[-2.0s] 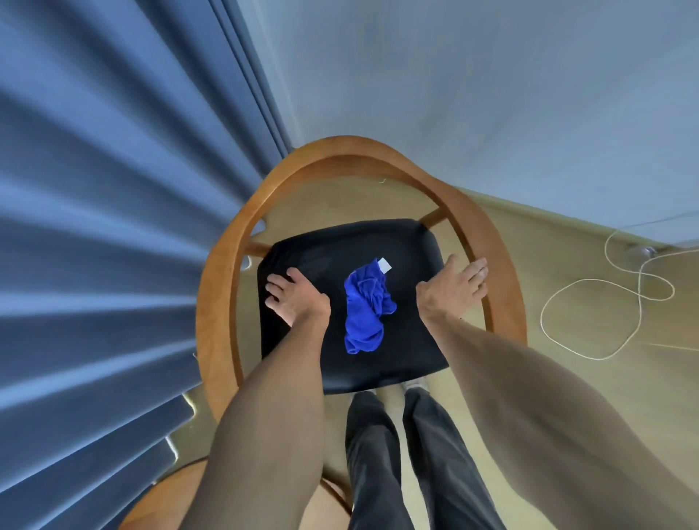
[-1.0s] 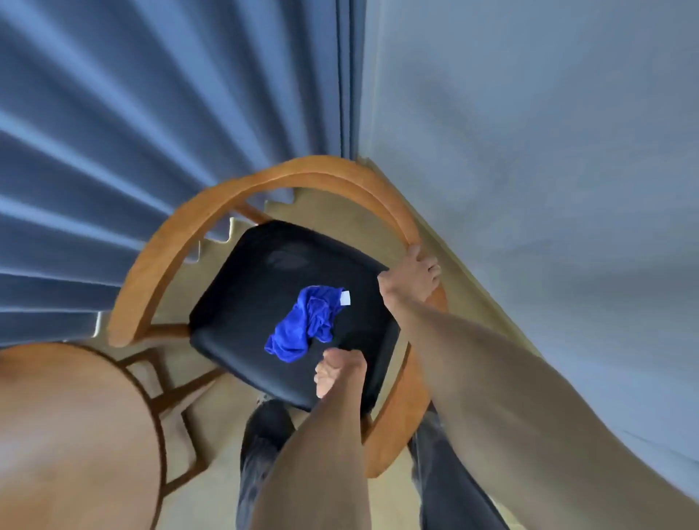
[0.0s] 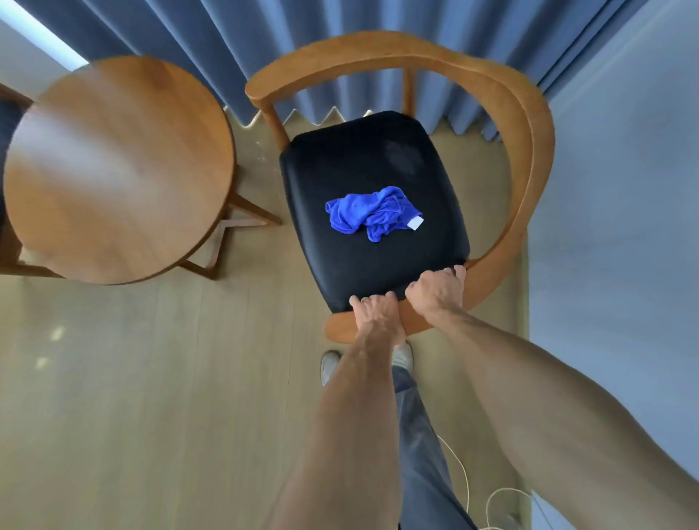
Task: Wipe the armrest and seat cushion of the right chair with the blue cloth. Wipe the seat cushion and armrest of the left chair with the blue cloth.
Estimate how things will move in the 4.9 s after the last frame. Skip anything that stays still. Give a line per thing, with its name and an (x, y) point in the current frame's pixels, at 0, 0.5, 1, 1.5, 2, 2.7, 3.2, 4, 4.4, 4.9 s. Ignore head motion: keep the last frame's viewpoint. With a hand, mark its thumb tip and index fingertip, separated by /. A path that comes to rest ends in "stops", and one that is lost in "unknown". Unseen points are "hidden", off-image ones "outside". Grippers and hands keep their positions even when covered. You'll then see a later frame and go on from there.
blue cloth: (374, 212) (374, 212) (374, 212) (374, 212) (326, 180) (139, 168) (18, 173) outside outside outside
wooden armchair with black seat: (374, 208) (333, 181) (326, 176) (338, 181) (338, 181) (338, 181) (338, 181) hidden hidden hidden
left hand: (392, 339)/(389, 311) (300, 299)/(305, 272) (302, 274)/(296, 268) (285, 214)/(286, 203) (294, 157)/(294, 161) (79, 192)/(74, 180) outside outside outside outside
right hand: (420, 280)/(426, 297) (336, 256)/(342, 269) (343, 249)/(351, 259) (330, 224)/(345, 200) (318, 174)/(334, 171) (104, 176)/(129, 175) outside outside outside outside

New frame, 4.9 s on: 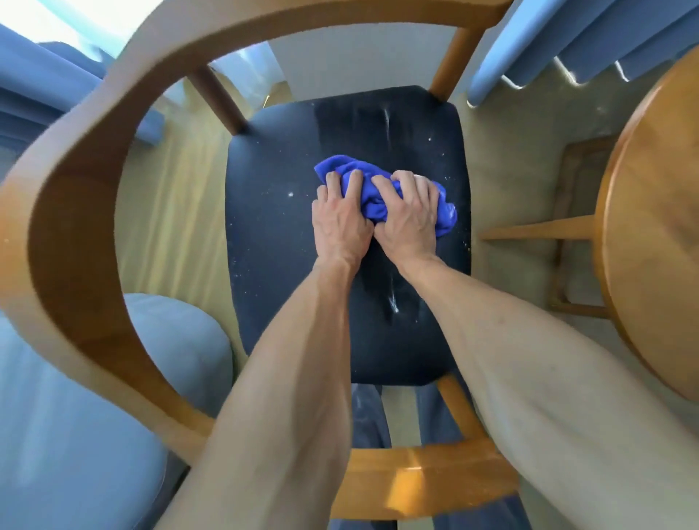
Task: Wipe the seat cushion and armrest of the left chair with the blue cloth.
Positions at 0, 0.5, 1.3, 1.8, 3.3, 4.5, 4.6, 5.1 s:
blue cloth: (377, 191) (394, 303) (422, 108) (455, 253) (314, 191) (381, 334) (388, 330) (440, 302)
left hand: (357, 213)/(354, 185) (397, 342)/(379, 310) (314, 202)/(273, 176) (314, 202)/(277, 178) (244, 239)/(222, 230) (344, 326)/(329, 301) (352, 328)/(340, 306) (410, 308)/(413, 302)
right hand: (392, 210)/(382, 185) (410, 343)/(400, 307) (443, 152)/(438, 113) (449, 307)/(467, 285) (342, 218)/(330, 198) (412, 354)/(390, 331) (420, 346)/(404, 318) (467, 317)/(467, 286)

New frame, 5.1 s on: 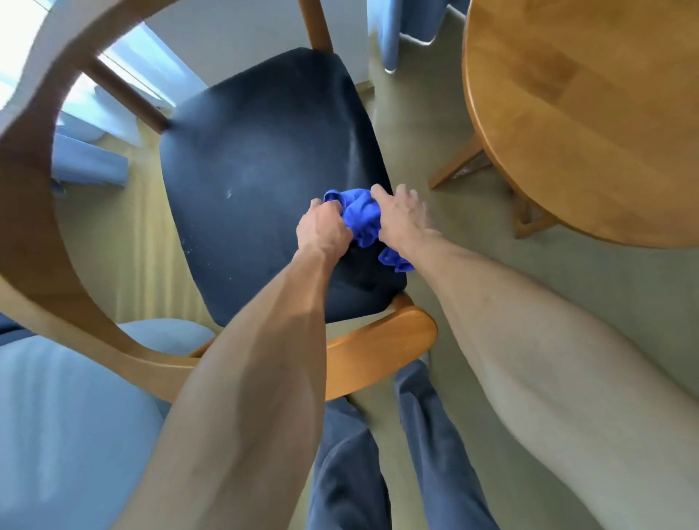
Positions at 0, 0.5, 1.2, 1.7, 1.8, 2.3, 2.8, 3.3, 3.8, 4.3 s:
blue cloth: (363, 219) (284, 249) (179, 375) (392, 345) (408, 334) (363, 363) (282, 483) outside (265, 506) (293, 338)
wooden armchair with black seat: (282, 188) (282, 188) (282, 188) (282, 188) (282, 188) (269, 217) (243, 267) (258, 296) (271, 313) (271, 313)
left hand: (335, 228)/(337, 223) (166, 275)/(146, 249) (132, 406)/(108, 373) (242, 416)/(222, 383) (260, 411)/(229, 383) (248, 444)/(185, 458) (141, 499)/(91, 528) (159, 511)/outside (137, 491)/(91, 470) (306, 365)/(266, 334)
right hand: (391, 225)/(382, 198) (292, 260)/(294, 234) (181, 389)/(194, 377) (382, 389)/(386, 370) (400, 366)/(409, 347) (377, 373)/(394, 373) (253, 476)/(264, 455) outside/(246, 509) (262, 500)/(280, 480) (330, 316)/(311, 296)

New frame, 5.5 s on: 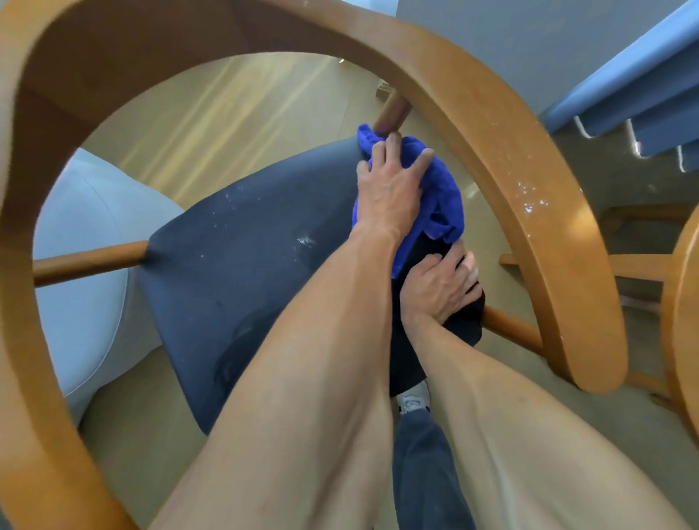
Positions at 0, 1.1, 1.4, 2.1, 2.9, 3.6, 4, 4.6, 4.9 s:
blue cloth: (426, 197) (209, 230) (188, 271) (385, 204) (208, 381) (223, 358) (252, 249) (459, 292) (463, 317)
left hand: (406, 182)/(420, 150) (175, 239)/(155, 219) (166, 296)/(129, 279) (369, 237)/(372, 208) (186, 406)/(172, 407) (234, 359)/(209, 350) (277, 258)/(261, 241) (488, 309)/(496, 302) (446, 346)/(462, 317)
right hand: (440, 259)/(455, 245) (371, 282)/(387, 245) (359, 294)/(375, 254) (411, 309)/(410, 273) (376, 348)/(381, 307) (380, 370)/(372, 337) (393, 348)/(385, 316) (471, 340)/(469, 326) (482, 350)/(476, 334)

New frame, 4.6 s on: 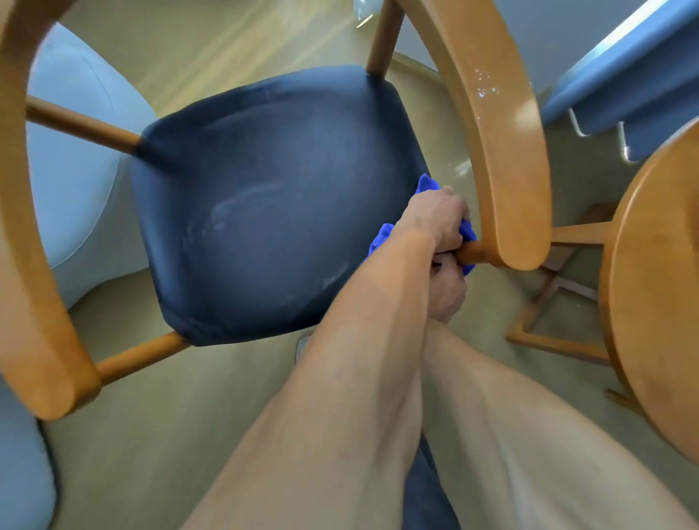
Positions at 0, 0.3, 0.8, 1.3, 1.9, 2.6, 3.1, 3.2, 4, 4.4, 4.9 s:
blue cloth: (426, 213) (425, 231) (263, 281) (173, 325) (229, 298) (287, 151) (249, 76) (248, 88) (275, 231) (299, 298) (177, 172)
left hand: (449, 230)/(459, 227) (406, 257)/(425, 234) (247, 316)/(225, 297) (184, 382)/(182, 373) (258, 353)/(258, 365) (268, 226)/(261, 215) (199, 86)/(203, 78) (207, 84)/(207, 80) (235, 270)/(239, 257) (262, 340)/(263, 324) (116, 208)/(120, 192)
right hand: (432, 262)/(432, 253) (440, 271)/(437, 260) (304, 301)/(325, 275) (158, 332)/(143, 307) (262, 330)/(248, 300) (267, 171)/(287, 138) (243, 79)/(246, 72) (234, 74)/(246, 67) (261, 251)/(271, 248) (289, 314)/(299, 308) (161, 190)/(168, 173)

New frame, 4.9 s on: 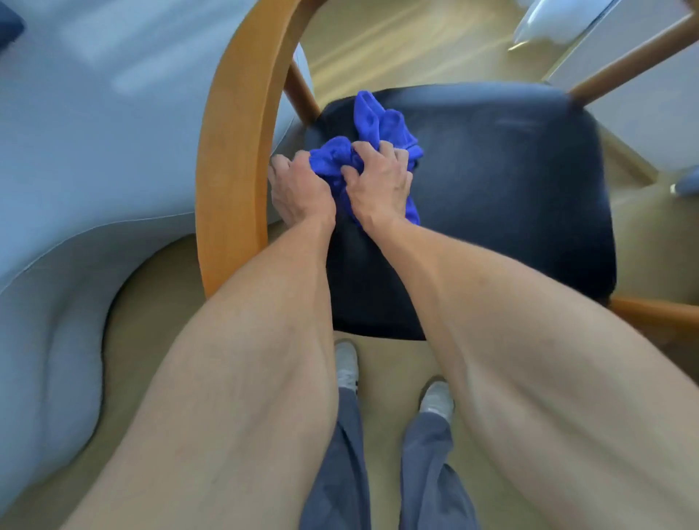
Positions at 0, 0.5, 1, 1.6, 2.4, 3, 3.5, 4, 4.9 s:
blue cloth: (366, 153) (363, 179) (374, 210) (372, 214) (538, 283) (520, 155) (421, 88) (552, 123) outside
left hand: (300, 173)/(303, 158) (312, 224)/(315, 208) (325, 255)/(296, 254) (308, 261)/(298, 254) (416, 281)/(391, 258) (401, 186)/(384, 159) (364, 126)/(346, 117) (367, 128)/(345, 107) (565, 318)/(539, 298)
right hand: (348, 167)/(355, 152) (359, 197)/(361, 186) (380, 236)/(397, 188) (369, 241)/(355, 235) (537, 304)/(529, 283) (502, 164)/(502, 139) (426, 63)/(414, 61) (575, 125)/(578, 114) outside

